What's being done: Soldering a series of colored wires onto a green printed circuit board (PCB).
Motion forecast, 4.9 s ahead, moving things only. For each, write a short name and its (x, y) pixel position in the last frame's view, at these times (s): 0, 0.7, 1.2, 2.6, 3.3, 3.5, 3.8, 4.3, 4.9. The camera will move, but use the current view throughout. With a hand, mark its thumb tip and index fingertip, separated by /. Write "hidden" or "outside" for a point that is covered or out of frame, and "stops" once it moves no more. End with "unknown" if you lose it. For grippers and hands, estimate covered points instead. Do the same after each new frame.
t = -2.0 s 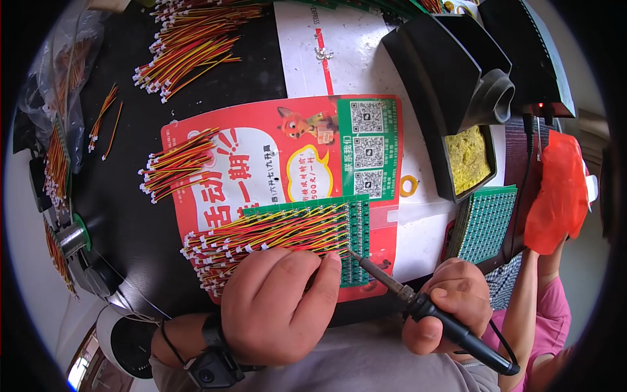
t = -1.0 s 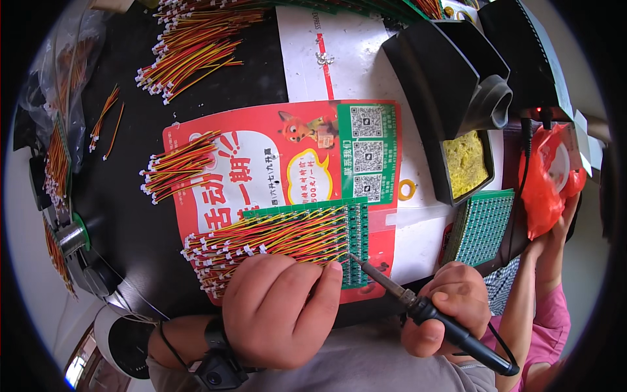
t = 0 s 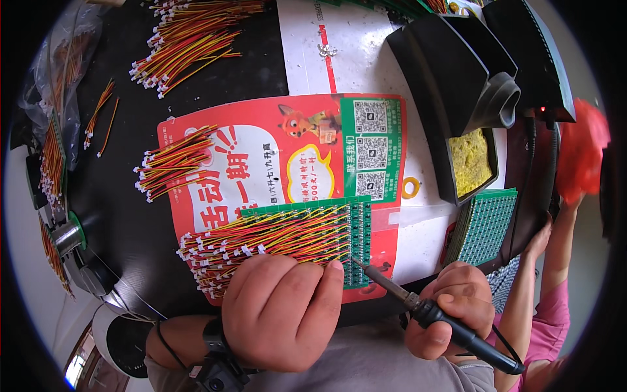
black soldering iron: (431, 314) (431, 312) (430, 314) (557, 290) (559, 244) (562, 238) (563, 247) (526, 315) (488, 295)
left hand: (324, 279)/(329, 270) (321, 278)/(330, 266) (322, 278)/(327, 267) (299, 261)/(316, 256) (291, 259)/(314, 250) (283, 260)/(307, 252) (289, 261)/(311, 253) (149, 228)/(136, 214) (147, 172)/(146, 160)
right hand: (421, 335)/(446, 300) (405, 327)/(442, 298) (404, 327)/(439, 298) (542, 294)/(560, 287) (566, 229)/(566, 223) (569, 224)/(569, 218) (570, 231)/(570, 224) (483, 334)/(526, 322) (443, 318)/(486, 308)

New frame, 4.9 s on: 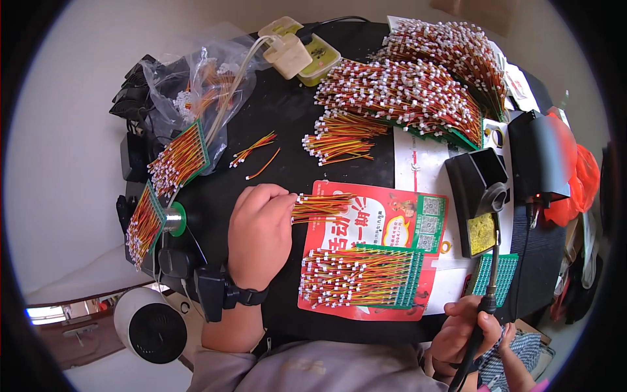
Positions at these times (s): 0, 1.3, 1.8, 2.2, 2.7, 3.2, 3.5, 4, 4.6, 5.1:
black soldering iron: (486, 309) (461, 321) (454, 331) (457, 327) (453, 328) (450, 327) stops
red and yellow wire with white plug: (315, 201) (343, 318) (382, 317) (391, 314) (379, 290) stops
left hand: (286, 205)/(291, 197) (361, 314)/(374, 309) (379, 303)/(392, 299) (375, 306)/(398, 302) (376, 303)/(391, 294) (377, 300)/(390, 290) (378, 300)/(391, 290) (377, 300)/(391, 289) (378, 303)/(391, 295) (380, 304)/(387, 296)
right hand: (457, 328)/(484, 314) (444, 349)/(468, 307) (421, 350)/(454, 314) (452, 334)/(460, 316) (439, 328)/(457, 317) (434, 327)/(455, 315) (431, 327)/(453, 315) (436, 330)/(458, 316) (435, 328)/(457, 315) (433, 328)/(453, 315)

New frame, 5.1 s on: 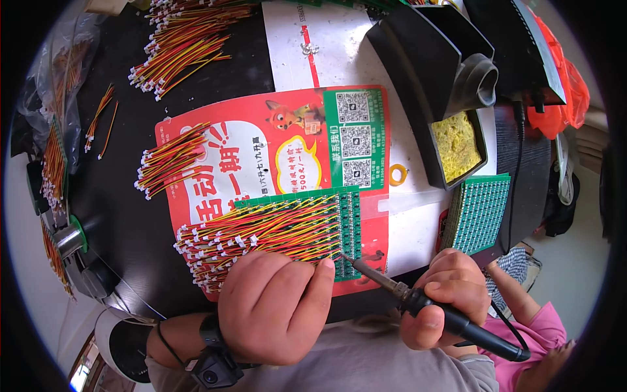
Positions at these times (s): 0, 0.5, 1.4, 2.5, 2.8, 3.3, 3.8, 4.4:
red and yellow wire with white plug: (302, 260) (291, 260) (299, 257) (305, 256) (305, 256) (301, 255) (294, 249) hidden
left hand: (315, 277)/(319, 268) (302, 276)/(307, 266) (310, 274)/(325, 261) (309, 273)/(329, 259) (308, 276)/(329, 260) (303, 276)/(324, 260) (298, 272)/(316, 258) (126, 190)/(119, 171)
right hand: (403, 313)/(431, 287) (386, 316)/(413, 291) (405, 319)/(434, 290) (407, 319)/(438, 289) (410, 322)/(438, 292) (414, 328)/(442, 293) (420, 325)/(440, 292) (424, 299)/(442, 281)

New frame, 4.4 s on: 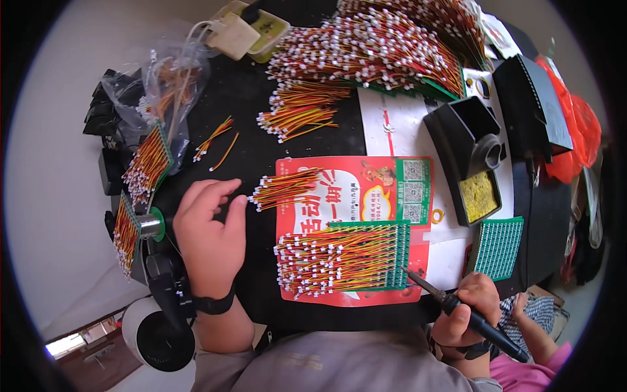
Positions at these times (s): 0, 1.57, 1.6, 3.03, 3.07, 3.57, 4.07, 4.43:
black soldering iron: (458, 310) (461, 308) (461, 309) (448, 315) (446, 314) (466, 307) (464, 311) (458, 313)
red and yellow wire with white plug: hidden (286, 176) (286, 176) hidden hidden (354, 257) (353, 260) (371, 276)
left hand: (235, 198)/(233, 183) (258, 183)/(260, 174) (256, 183)/(260, 174) (230, 198)/(238, 195) (237, 210)/(242, 209) (364, 291)/(364, 290) (354, 282)/(355, 271) (364, 293)/(377, 285)
right hand: (449, 307)/(463, 294) (457, 308)/(465, 293) (457, 309)/(464, 293) (425, 298)/(442, 291) (424, 298)/(441, 291) (457, 301)/(466, 290) (462, 306)/(467, 293) (454, 327)/(463, 301)

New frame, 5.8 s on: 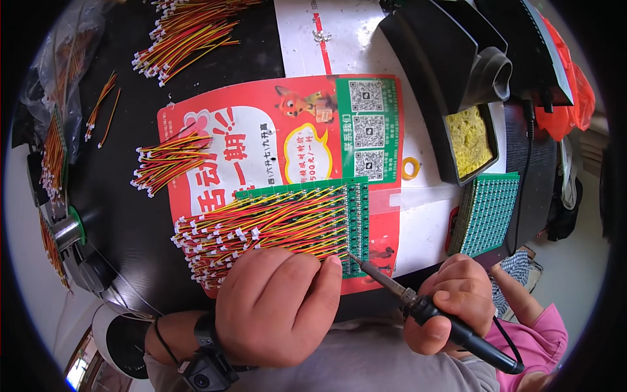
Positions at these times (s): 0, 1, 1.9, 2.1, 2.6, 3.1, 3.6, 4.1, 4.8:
black soldering iron: (428, 313) (431, 312) (428, 311) (428, 311) (430, 312) (433, 314) (429, 313) (428, 313) (445, 310)
left hand: (317, 274)/(328, 263) (321, 282)/(329, 272) (322, 282)/(326, 269) (322, 282)/(326, 268) (322, 281)/(326, 270) (321, 280)/(326, 269) (323, 281)/(327, 270) (321, 280)/(326, 271) (211, 235)/(206, 224)
right hand: (400, 324)/(435, 299) (411, 331)/(444, 298) (404, 325)/(437, 298) (403, 329)/(438, 299) (409, 327)/(440, 299) (411, 328)/(443, 300) (405, 328)/(439, 300) (406, 329)/(439, 299) (447, 322)/(459, 292)

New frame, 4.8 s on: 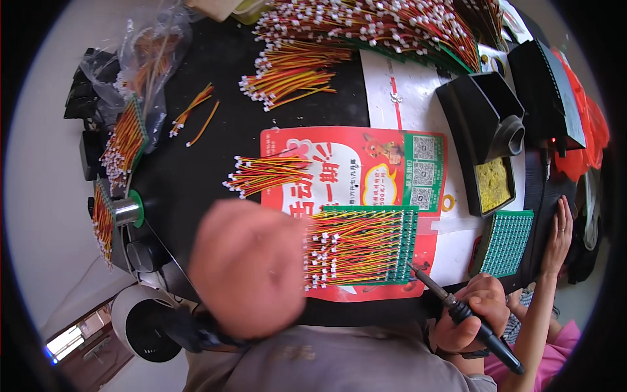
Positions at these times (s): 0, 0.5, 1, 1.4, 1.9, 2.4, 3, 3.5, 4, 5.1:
black soldering iron: (462, 313) (462, 311) (462, 309) (457, 313) (458, 314) (454, 318) stops
green circuit board with soldered wires: (366, 245) (366, 245) (366, 245) (366, 245) (366, 245) (366, 245) (366, 245) (366, 245) (366, 245) (362, 232)
red and yellow wire with white plug: hidden (260, 184) (389, 293) (382, 299) (380, 296) (370, 270) (362, 265) (362, 266) (359, 271) (359, 262)
left hand: (295, 234)/(298, 223) (245, 201)/(242, 194) (351, 291)/(370, 279) (359, 296)/(378, 287) (369, 292)/(376, 287) (362, 290)/(380, 277) (361, 285)/(376, 273) (360, 286)/(377, 272) (356, 289)/(378, 275) (357, 280)/(374, 270)
right hand: (463, 322)/(475, 300) (464, 316)/(474, 294) (459, 318)/(467, 292) (454, 323)/(462, 298) (454, 320)/(463, 297) (438, 316)/(459, 303) (431, 319)/(456, 305) (436, 325)/(461, 309) (434, 321)/(459, 305) (437, 324)/(463, 304)

